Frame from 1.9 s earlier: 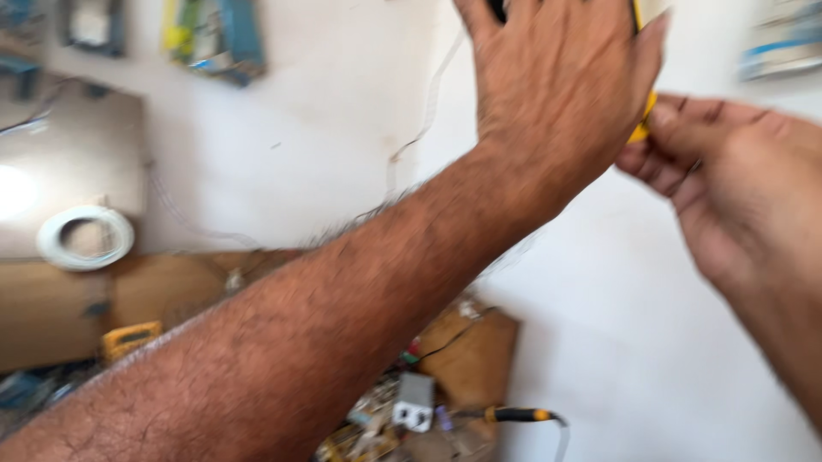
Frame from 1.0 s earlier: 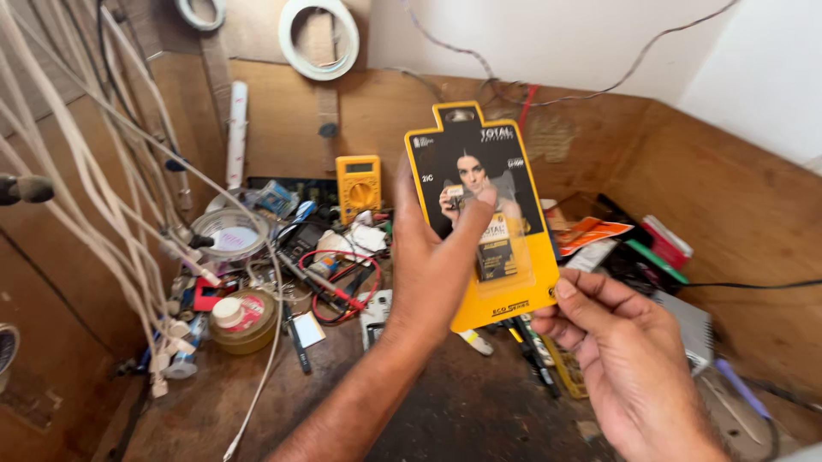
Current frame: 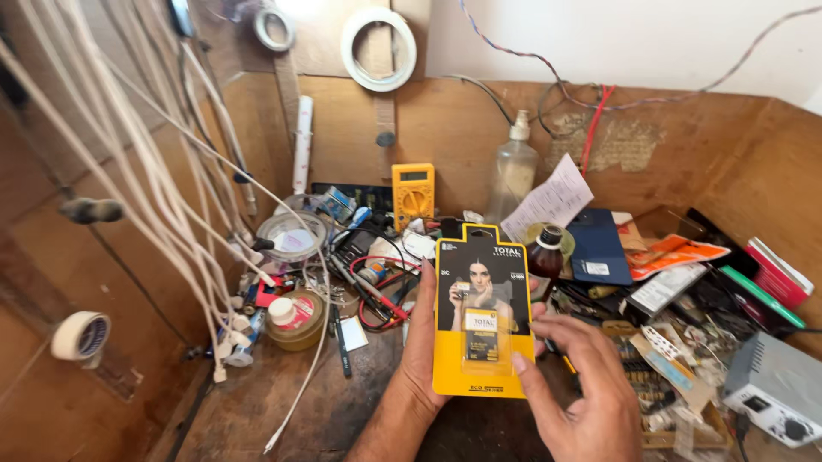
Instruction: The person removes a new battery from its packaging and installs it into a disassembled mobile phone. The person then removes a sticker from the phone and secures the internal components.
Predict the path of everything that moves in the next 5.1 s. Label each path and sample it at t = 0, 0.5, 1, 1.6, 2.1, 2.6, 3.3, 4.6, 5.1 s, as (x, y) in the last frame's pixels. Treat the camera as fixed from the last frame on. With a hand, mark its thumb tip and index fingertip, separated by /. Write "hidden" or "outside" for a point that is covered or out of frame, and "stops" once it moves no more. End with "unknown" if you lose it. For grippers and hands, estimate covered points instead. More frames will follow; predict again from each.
yellow and black battery blister pack: (483, 316) (481, 329) (479, 331) (473, 339) (470, 337) (471, 335) (480, 346) (564, 366) (564, 366)
black and yellow phone battery: (482, 336) (476, 337) (470, 302) (468, 292) (479, 273) (480, 274) (591, 288) (508, 354) (509, 353)
left hand: (418, 262)/(506, 261) (419, 275)/(477, 279) (441, 279)/(497, 290) (421, 275)/(473, 282) (426, 276)/(485, 286) (445, 300)/(486, 303) (460, 315)/(467, 303) (462, 360)/(394, 321) (429, 345)/(405, 345)
right hand: (519, 355)/(539, 321) (464, 365)/(500, 281) (462, 336)/(489, 238) (456, 329)/(479, 250) (461, 300)/(470, 232) (486, 287)/(486, 230) (602, 282)/(598, 280) (495, 352)/(499, 341) (496, 352)/(498, 347)

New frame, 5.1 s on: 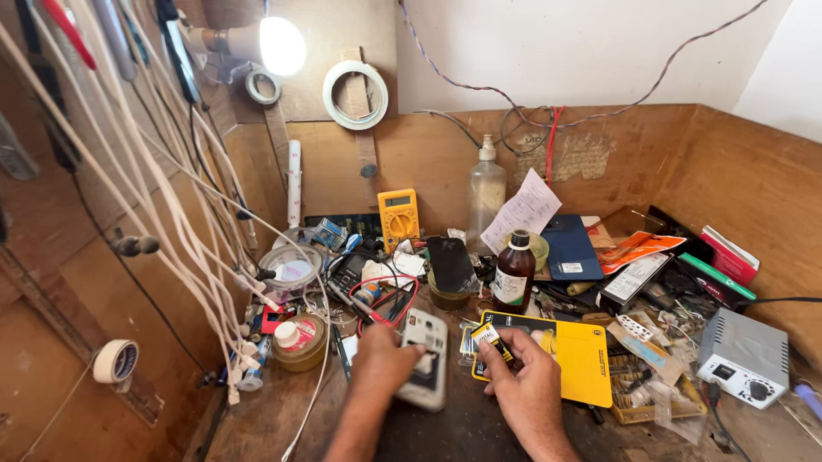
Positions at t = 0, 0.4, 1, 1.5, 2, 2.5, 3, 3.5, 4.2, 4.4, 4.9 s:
black and yellow phone battery: (493, 345) (495, 342) (493, 347) (493, 345) (468, 323) (452, 300) (419, 270) (413, 279) stops
white smartphone with cracked screen: (423, 359) (405, 299) (391, 299) (394, 306) (393, 306) (407, 289) (397, 277) (398, 283) stops
left hand: (422, 349)/(401, 352) (392, 289)/(412, 280) (368, 280)/(395, 272) (361, 283)/(400, 271) (377, 284)/(391, 275) (380, 289)/(370, 281) (379, 289)/(370, 272) (386, 291)/(375, 274) stops
right hand: (482, 345)/(483, 341) (486, 344)/(485, 341) (483, 348)/(484, 339) (484, 346)/(487, 337) (483, 326)/(475, 312) (467, 301)/(459, 290) (434, 262)/(434, 251) (429, 267)/(429, 262) stops

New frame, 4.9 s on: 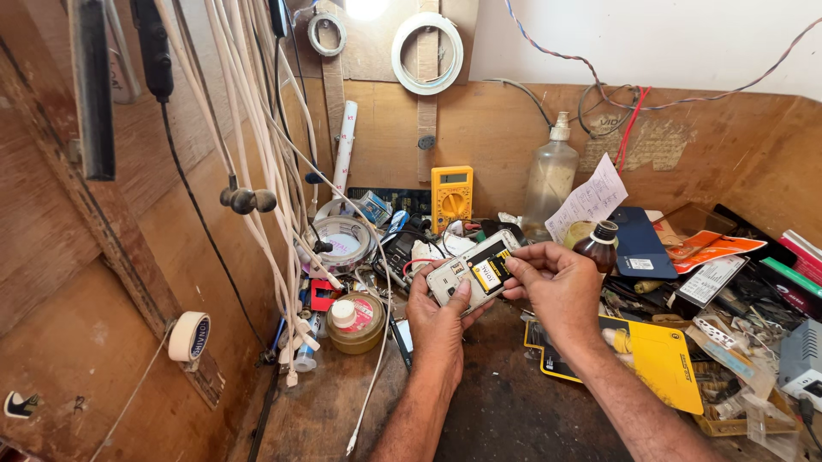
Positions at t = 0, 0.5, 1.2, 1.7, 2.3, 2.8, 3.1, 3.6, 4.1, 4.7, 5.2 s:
white smartphone with cracked screen: (477, 275) (473, 271) (471, 274) (469, 270) (469, 264) (495, 260) (509, 275) (506, 288) (502, 282) (452, 262) (464, 264)
left hand: (465, 282)/(449, 262) (464, 282)/(446, 261) (465, 286)/(447, 259) (464, 284)/(448, 254) (464, 270)/(458, 239) (503, 315)/(492, 232) (518, 318)/(506, 242) (511, 338)/(491, 255) (505, 326)/(480, 262) (491, 277)/(459, 248) (497, 282)/(456, 254)
right hand: (511, 261)/(510, 256) (499, 268)/(509, 251) (492, 275)/(504, 259) (462, 300)/(497, 256) (456, 311)/(491, 254) (502, 285)/(486, 271) (540, 294)/(488, 276) (549, 290)/(498, 275) (547, 269)/(487, 276) (468, 311)/(485, 258) (476, 304)/(490, 256)

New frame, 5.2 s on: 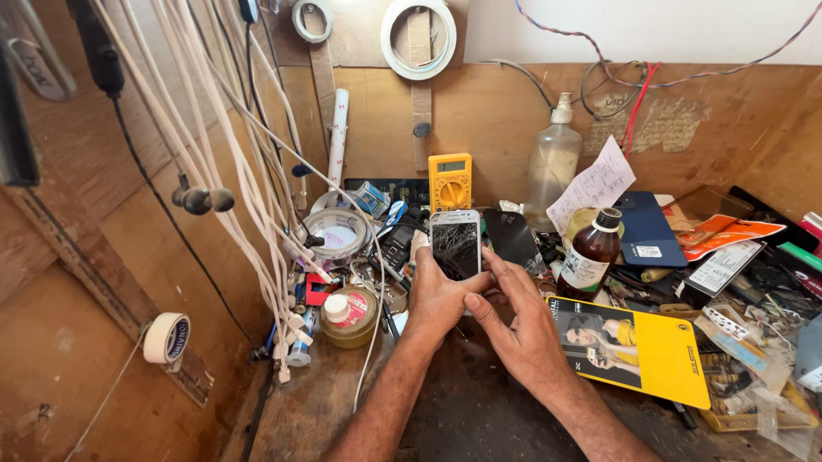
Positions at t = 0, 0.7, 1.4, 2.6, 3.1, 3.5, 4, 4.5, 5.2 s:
left hand: (492, 275)/(450, 246) (493, 278)/(452, 260) stops

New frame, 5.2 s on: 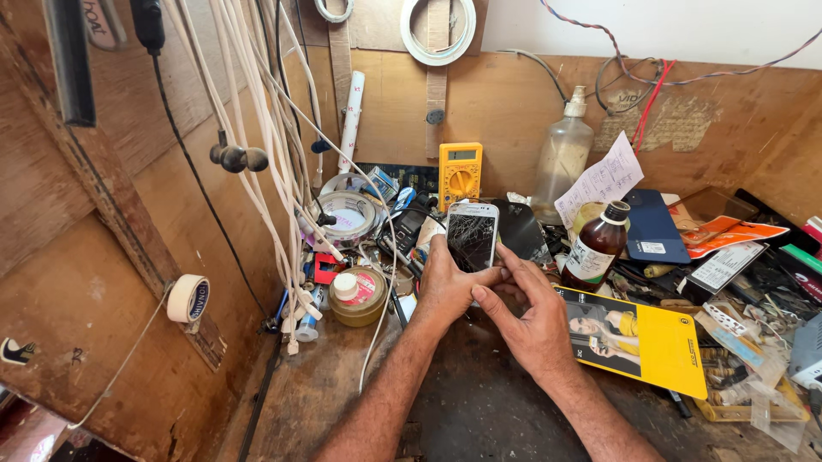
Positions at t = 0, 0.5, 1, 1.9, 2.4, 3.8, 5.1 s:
right hand: (477, 293)/(496, 245) (506, 270)/(504, 248) (499, 241)/(490, 239) (503, 244)/(495, 245) stops

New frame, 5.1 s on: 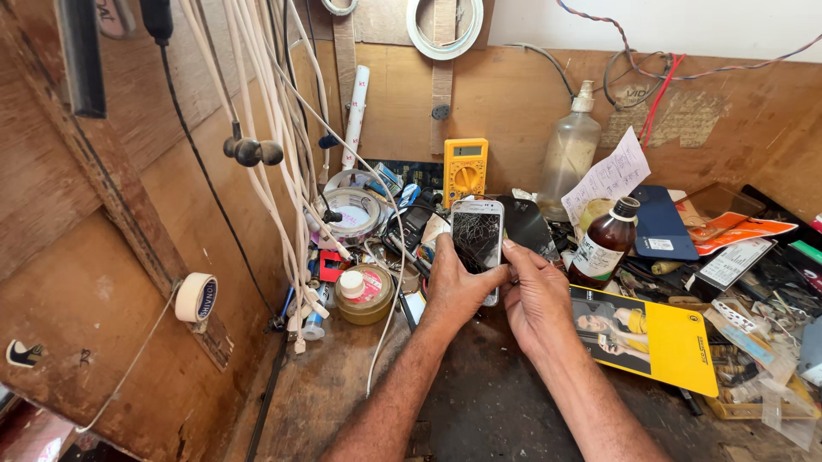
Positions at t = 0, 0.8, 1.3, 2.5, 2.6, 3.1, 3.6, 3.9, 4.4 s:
white smartphone with cracked screen: (477, 250) (478, 249) (457, 233) (470, 252) (473, 253) (477, 254) (468, 260) stops
left hand: (511, 270)/(466, 241) (514, 268)/(466, 240) (447, 218)/(460, 213) (429, 212)/(487, 210) (430, 212)/(490, 211) (438, 214)/(485, 207) (433, 224)/(473, 221) (433, 224)/(473, 222) (416, 231)/(466, 214)
right hand: (512, 247)/(504, 244) (514, 242)/(508, 244) (475, 265)/(475, 257) (475, 296)/(486, 251) (475, 297)/(488, 253) (478, 300)/(495, 257) (469, 302)/(476, 255) (471, 298)/(477, 255) (466, 290)/(485, 267)

